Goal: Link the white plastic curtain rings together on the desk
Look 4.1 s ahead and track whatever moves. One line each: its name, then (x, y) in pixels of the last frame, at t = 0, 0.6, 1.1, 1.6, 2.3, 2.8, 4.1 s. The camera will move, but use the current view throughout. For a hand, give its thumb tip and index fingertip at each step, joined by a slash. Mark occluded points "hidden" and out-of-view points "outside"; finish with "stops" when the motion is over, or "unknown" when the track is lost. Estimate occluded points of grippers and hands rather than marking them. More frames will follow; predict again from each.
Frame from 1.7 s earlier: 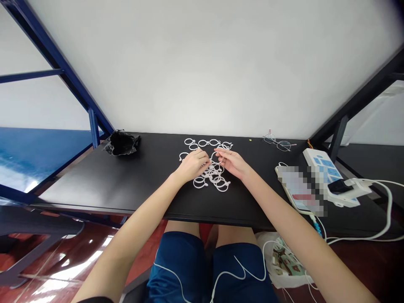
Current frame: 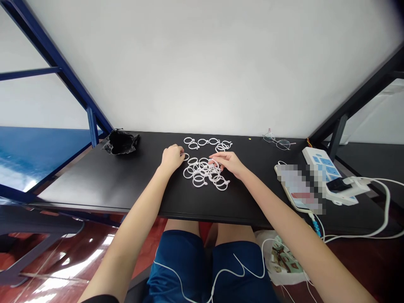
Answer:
white plastic curtain ring: (184, 157) (190, 150) (205, 152) (205, 152) (204, 153) (205, 153) (195, 156)
left hand: (184, 154)/(184, 154) (187, 147)/(187, 148) (203, 152)/(204, 150) (204, 150)/(207, 147) (202, 149)/(207, 147) (203, 150)/(207, 148) (196, 152)/(199, 155)
right hand: (212, 158)/(210, 158) (213, 155)/(214, 156) (206, 162)/(208, 159) (213, 157)/(210, 157) (210, 158)/(208, 158) (211, 158)/(208, 158) (222, 158)/(217, 154)

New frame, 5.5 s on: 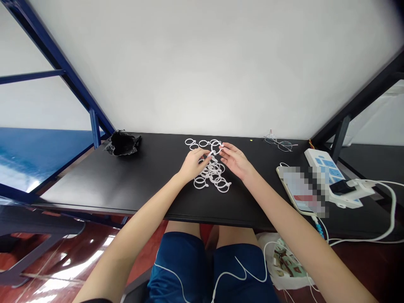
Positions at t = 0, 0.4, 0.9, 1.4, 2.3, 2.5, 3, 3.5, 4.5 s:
white plastic curtain ring: (217, 146) (219, 147) (219, 149) (224, 149) (237, 146) (235, 144) (214, 155) (212, 160) hidden
white plastic curtain ring: (215, 150) (217, 149) (215, 153) (217, 154) (223, 157) (223, 157) hidden hidden (222, 158)
left hand: (211, 157)/(211, 155) (210, 154)/(208, 156) (210, 152)/(211, 154) (208, 151)/(206, 155) (206, 157)/(209, 154) (207, 159)/(209, 155) (216, 168)/(216, 155) (220, 170)/(218, 161) (208, 168)/(205, 159)
right hand: (223, 149)/(224, 144) (225, 148)/(226, 144) (213, 158)/(214, 156) (218, 154)/(221, 154) (230, 159)/(229, 151) (230, 150)/(229, 146) (213, 155)/(212, 155) (211, 160)/(212, 161) (221, 159)/(221, 160)

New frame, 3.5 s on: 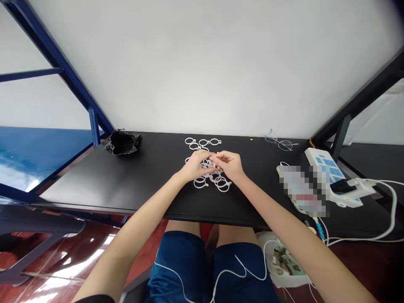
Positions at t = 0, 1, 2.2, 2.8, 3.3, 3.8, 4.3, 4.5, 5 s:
white plastic curtain ring: hidden (222, 157) (206, 152) (207, 155) (207, 154) (208, 154) (208, 155) stops
left hand: (220, 169)/(218, 160) (208, 167)/(205, 158) (208, 153)/(212, 150) (210, 152)/(212, 158) (210, 155)/(213, 153) (211, 157)/(212, 154) (210, 157)/(211, 155) (210, 157)/(210, 157) (209, 152)/(212, 156)
right hand: (211, 159)/(212, 160) (221, 158)/(221, 160) (210, 160)/(207, 161) (206, 163)/(209, 157) stops

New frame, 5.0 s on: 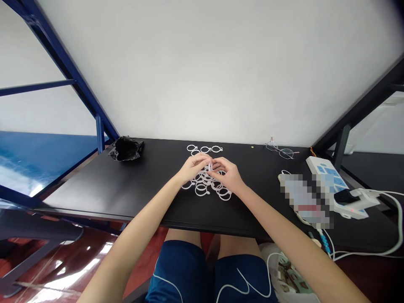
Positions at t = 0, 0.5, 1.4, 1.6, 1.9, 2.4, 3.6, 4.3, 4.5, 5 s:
white plastic curtain ring: (206, 158) (206, 158) (206, 158) (206, 158) (206, 158) (207, 158) (215, 167) stops
left hand: (210, 160)/(213, 164) (210, 157)/(212, 158) (203, 159)/(206, 157) (204, 160)/(209, 161) (205, 161)/(206, 167) (211, 169)/(210, 165) (218, 172)/(216, 173) (218, 173)/(218, 164) stops
right hand: (208, 173)/(210, 163) (209, 170)/(211, 159) (216, 162)/(215, 160) (215, 166)/(213, 160) (219, 163)/(215, 164) (217, 164)/(215, 164) (218, 161)/(216, 159) (217, 163)/(217, 162) stops

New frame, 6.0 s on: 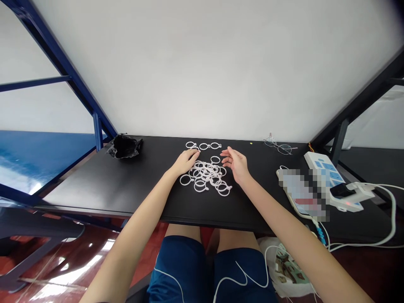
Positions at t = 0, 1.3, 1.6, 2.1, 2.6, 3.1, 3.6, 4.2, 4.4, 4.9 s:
white plastic curtain ring: (191, 145) (191, 145) (191, 145) (191, 145) (191, 145) (191, 145) (191, 145) (191, 145) (191, 145) (204, 146)
white plastic curtain ring: (194, 151) (213, 155) (212, 155) (209, 158) (206, 160) stops
left hand: (200, 153)/(202, 154) (215, 164)/(217, 162) (215, 165)/(217, 161) (211, 163)/(210, 153) (210, 165)/(208, 158) (209, 162)/(208, 155) (209, 165)/(208, 159) (197, 148)/(197, 146) (193, 150)/(192, 143) (202, 150)/(200, 151)
right hand: (227, 146)/(223, 152) (216, 159)/(218, 157) (216, 158)/(216, 159) (213, 161)/(214, 160) (213, 164)/(214, 164) (223, 149)/(220, 156) (222, 150)/(219, 157) (225, 147)/(223, 155) (227, 146)/(225, 154) (219, 154)/(223, 149)

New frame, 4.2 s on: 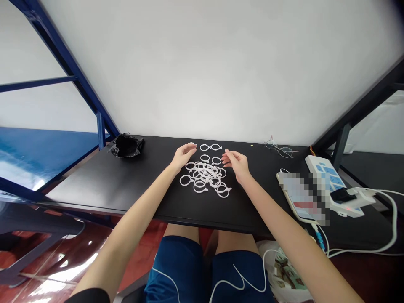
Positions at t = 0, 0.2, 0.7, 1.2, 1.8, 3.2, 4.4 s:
white plastic curtain ring: (191, 146) (191, 146) (204, 147) (213, 158) (213, 159) hidden hidden
white plastic curtain ring: (205, 147) (205, 147) (205, 147) (205, 147) (205, 147) (204, 147) (214, 159)
left hand: (197, 148)/(197, 146) (193, 151)/(192, 143) (202, 151)/(200, 152) (214, 163)/(213, 156) (215, 162)/(216, 160) (207, 149)/(204, 150) (215, 165)/(216, 157)
right hand: (225, 149)/(223, 156) (227, 148)/(225, 155) (219, 155)/(223, 150) (219, 158)/(222, 169) (219, 158)/(220, 170) (229, 152)/(227, 161) (219, 158)/(219, 164)

